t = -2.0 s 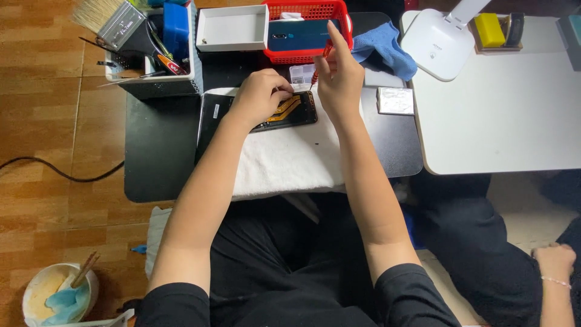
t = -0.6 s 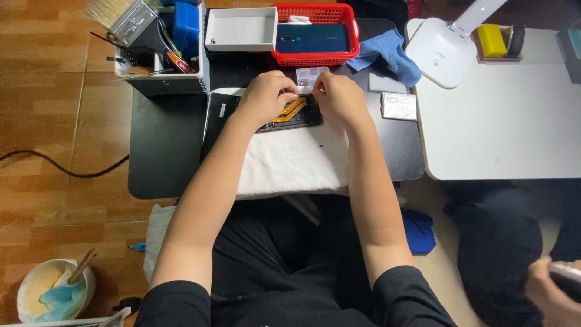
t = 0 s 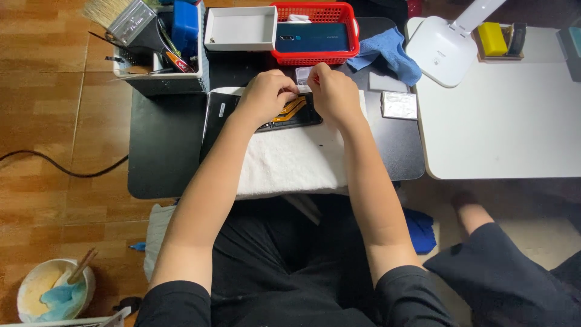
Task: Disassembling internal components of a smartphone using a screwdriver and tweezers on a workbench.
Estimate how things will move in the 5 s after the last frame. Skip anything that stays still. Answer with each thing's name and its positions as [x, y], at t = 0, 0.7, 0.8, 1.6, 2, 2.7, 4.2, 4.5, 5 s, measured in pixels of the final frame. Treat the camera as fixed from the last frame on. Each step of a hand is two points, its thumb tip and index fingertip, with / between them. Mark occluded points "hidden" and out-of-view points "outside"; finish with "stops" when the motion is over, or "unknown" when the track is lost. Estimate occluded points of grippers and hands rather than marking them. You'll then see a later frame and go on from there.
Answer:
red precision screwdriver: [326, 82] [334, 75] [330, 78] [323, 79] [323, 79] [317, 76] stops
right hand: [316, 85]/[312, 82] [355, 45]/[344, 60] [342, 48]/[336, 63] [327, 52]/[327, 67] [327, 51]/[326, 66] [316, 69]/[318, 32] [315, 60]/[318, 40] [308, 62]/[313, 40] [308, 63]/[313, 45]

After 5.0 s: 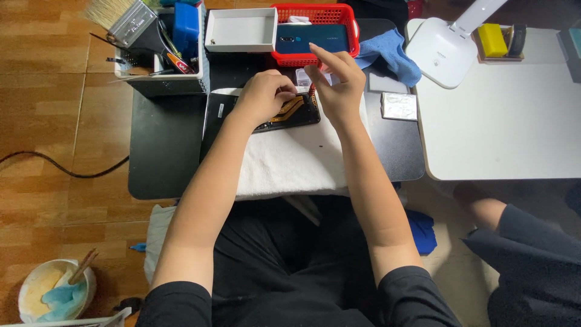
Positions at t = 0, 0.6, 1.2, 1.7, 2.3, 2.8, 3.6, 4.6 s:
right hand: [307, 65]/[312, 47] [315, 62]/[311, 43] [312, 63]/[314, 46] [328, 58]/[328, 39] [309, 101]/[311, 99] [308, 102]/[312, 101] [312, 95]/[314, 96] [312, 93]/[309, 92]

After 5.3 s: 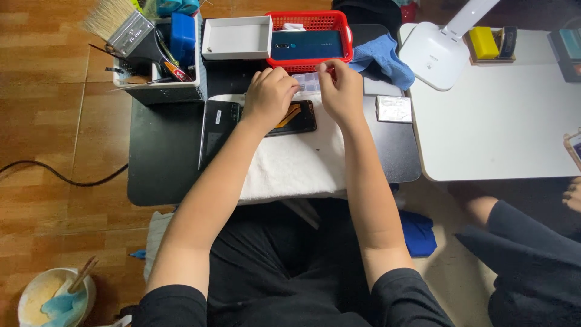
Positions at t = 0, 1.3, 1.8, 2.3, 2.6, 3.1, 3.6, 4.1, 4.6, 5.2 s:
red precision screwdriver: [327, 69] [321, 79] [321, 80] [320, 80] [320, 80] [318, 83] [313, 83] [313, 83] [312, 78] [317, 79]
left hand: [298, 87]/[295, 89] [285, 95]/[288, 101] stops
right hand: [323, 68]/[317, 68] [322, 60]/[316, 70] [320, 61]/[316, 71] [319, 61]/[315, 72] [319, 61]/[315, 72] [314, 71]/[317, 46] [312, 73]/[308, 46] [313, 68]/[312, 46] [300, 71]/[306, 50] [325, 65]/[318, 44]

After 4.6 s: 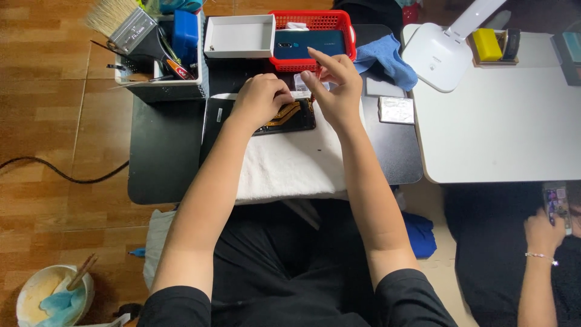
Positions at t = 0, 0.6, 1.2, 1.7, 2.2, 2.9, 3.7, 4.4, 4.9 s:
red precision screwdriver: [316, 78] [321, 79] [317, 78] [319, 83] [318, 83] [318, 85] [319, 83] [312, 82] [338, 81]
left hand: [291, 96]/[289, 100] [292, 97]/[289, 100] [290, 95]/[289, 100] [291, 97]/[288, 100] [291, 97]/[289, 100] [292, 97]/[289, 99] [271, 93]/[265, 86] [268, 87]/[259, 88] [306, 102]/[303, 92]
right hand: [303, 71]/[310, 51] [329, 66]/[322, 45] [298, 77]/[310, 48] [312, 70]/[318, 50] [319, 68]/[317, 46] [318, 67]/[317, 48] [321, 70]/[318, 47] [307, 76]/[299, 61] [352, 58]/[348, 41]

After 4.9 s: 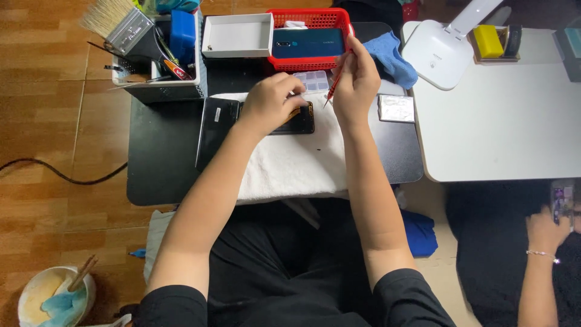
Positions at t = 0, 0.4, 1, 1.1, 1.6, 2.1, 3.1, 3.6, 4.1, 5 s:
red precision screwdriver: [337, 80] [336, 81] [320, 86] [320, 86] [321, 85] [319, 87] [319, 86] [320, 85] [314, 86] [316, 82]
metal tweezers: [294, 94] [299, 106] [269, 89] [269, 88] [274, 95] [275, 96] hidden hidden hidden hidden
left hand: [305, 101]/[301, 91] [308, 112]/[314, 107] [268, 91]/[274, 85] [266, 89]/[272, 83] [286, 101]/[281, 97] [287, 101]/[281, 98] [286, 101]/[281, 97] [287, 101]/[281, 97] [285, 93]/[277, 97] [284, 92]/[275, 93]
right hand: [351, 57]/[347, 39] [350, 55]/[346, 40] [324, 63]/[323, 54] [325, 62]/[322, 54] [327, 61]/[324, 54] [324, 63]/[320, 54] [326, 62]/[322, 55] [324, 62]/[321, 56] [312, 68]/[310, 58] [326, 63]/[317, 50]

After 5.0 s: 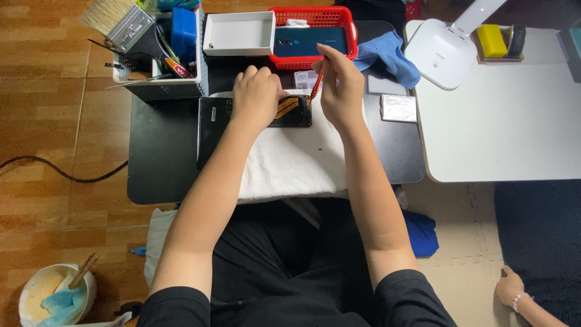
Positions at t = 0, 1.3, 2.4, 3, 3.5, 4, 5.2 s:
red precision screwdriver: [318, 81] [320, 76] [320, 95] [314, 90] [332, 80] [324, 83] [324, 85]
left hand: [286, 90]/[276, 92] [269, 82]/[267, 79] [267, 76]/[266, 76] [283, 84]/[280, 79] stops
right hand: [328, 62]/[319, 48] [327, 62]/[327, 41] [311, 103]/[315, 99] [314, 97]/[321, 94] [336, 54]/[327, 71] [323, 60]/[320, 78] [322, 59]/[321, 77]

